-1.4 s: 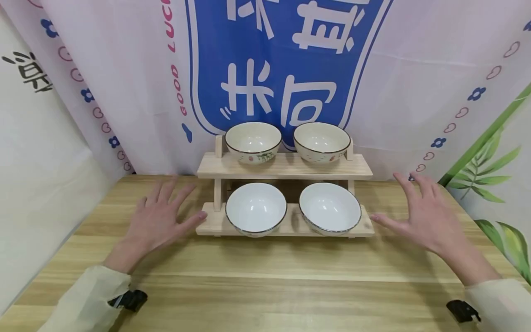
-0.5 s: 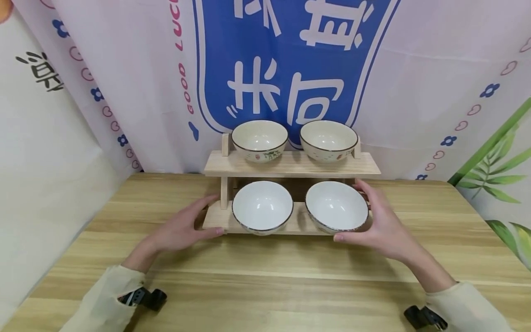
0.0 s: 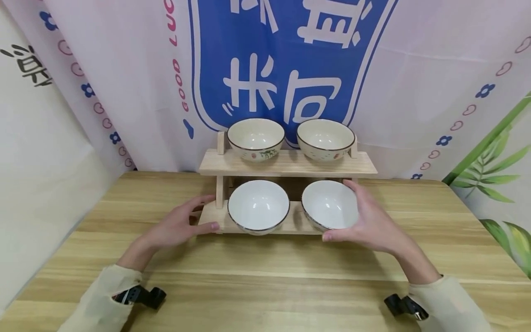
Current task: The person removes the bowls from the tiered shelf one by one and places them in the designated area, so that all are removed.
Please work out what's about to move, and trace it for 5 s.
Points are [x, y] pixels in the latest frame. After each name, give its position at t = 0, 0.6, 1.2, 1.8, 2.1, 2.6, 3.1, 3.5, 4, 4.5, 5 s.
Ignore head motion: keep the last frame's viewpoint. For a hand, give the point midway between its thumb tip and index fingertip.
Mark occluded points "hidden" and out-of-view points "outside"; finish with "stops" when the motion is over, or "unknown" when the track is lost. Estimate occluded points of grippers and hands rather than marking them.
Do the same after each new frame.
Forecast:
white bowl with dark speckled rim: [330, 206] [330, 206] [331, 207] [327, 218] [324, 227] [312, 248] [297, 264] [285, 273] [266, 285] [240, 287] [225, 281]
right hand: [327, 206] [325, 204] [325, 205] [321, 217] [318, 226] [307, 245] [292, 263] [279, 271] [261, 281] [240, 280] [222, 274]

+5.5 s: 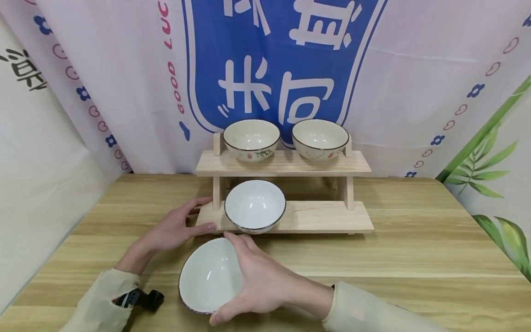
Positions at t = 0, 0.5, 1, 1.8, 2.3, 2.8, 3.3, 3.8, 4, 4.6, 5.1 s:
right hand: [211, 268] [207, 265] [210, 268] [271, 235] [265, 209] [257, 205] [252, 204] [250, 203] [251, 203] [254, 206] [257, 211]

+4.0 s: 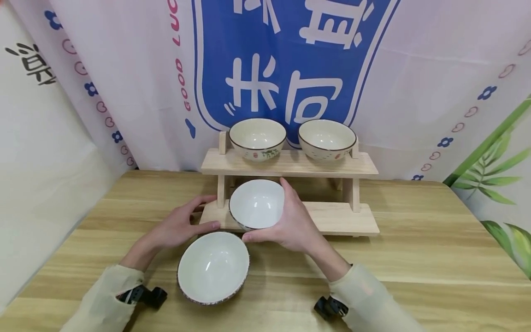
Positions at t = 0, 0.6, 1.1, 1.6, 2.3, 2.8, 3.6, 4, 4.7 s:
white bowl with thin dark rim: [257, 205] [260, 209] [263, 213] [276, 227] [285, 251] [288, 264] stops
right hand: [256, 203] [259, 206] [262, 210] [274, 224] [282, 249] [285, 261] [284, 263] [281, 261] [283, 259]

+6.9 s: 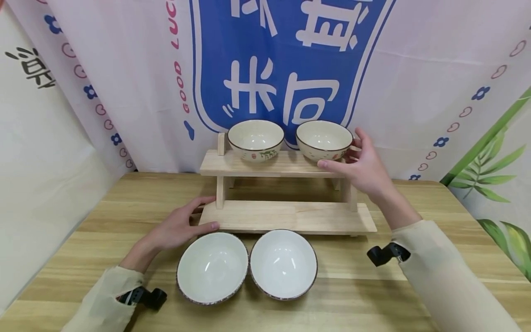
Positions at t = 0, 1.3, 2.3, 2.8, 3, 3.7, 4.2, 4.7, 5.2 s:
cream bowl with brown rim and red motifs: [324, 141] [324, 142] [323, 141] [324, 143] [326, 144] [340, 155] [347, 176] [355, 203] [360, 232]
right hand: [333, 143] [324, 136] [321, 136] [321, 137] [324, 139] [339, 150] [344, 171] [354, 203] [360, 230]

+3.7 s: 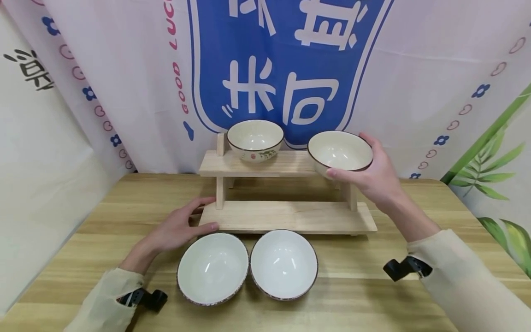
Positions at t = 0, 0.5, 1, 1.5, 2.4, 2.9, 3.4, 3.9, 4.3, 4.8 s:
cream bowl with brown rim and red motifs: [340, 155] [347, 175] [355, 202] [360, 231] [356, 261] [354, 264] [351, 265] [348, 271] stops
right hand: [339, 150] [344, 171] [354, 202] [361, 230] [356, 255] [354, 259] [352, 261] [355, 239] [344, 195] [312, 161]

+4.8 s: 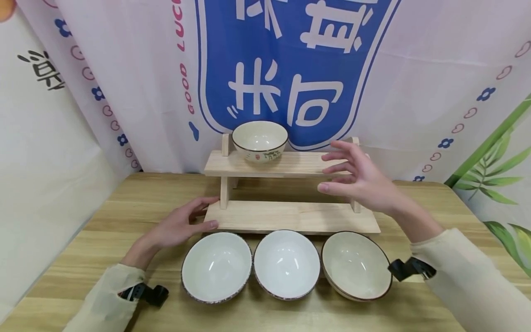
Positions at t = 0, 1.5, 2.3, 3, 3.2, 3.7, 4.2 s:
cream bowl with brown rim and green pattern: [261, 142] [261, 142] [259, 141] [260, 141] [265, 142] [272, 146] [293, 157]
right hand: [316, 163] [267, 137] [258, 135] [259, 135] [263, 136] [270, 141] [292, 153]

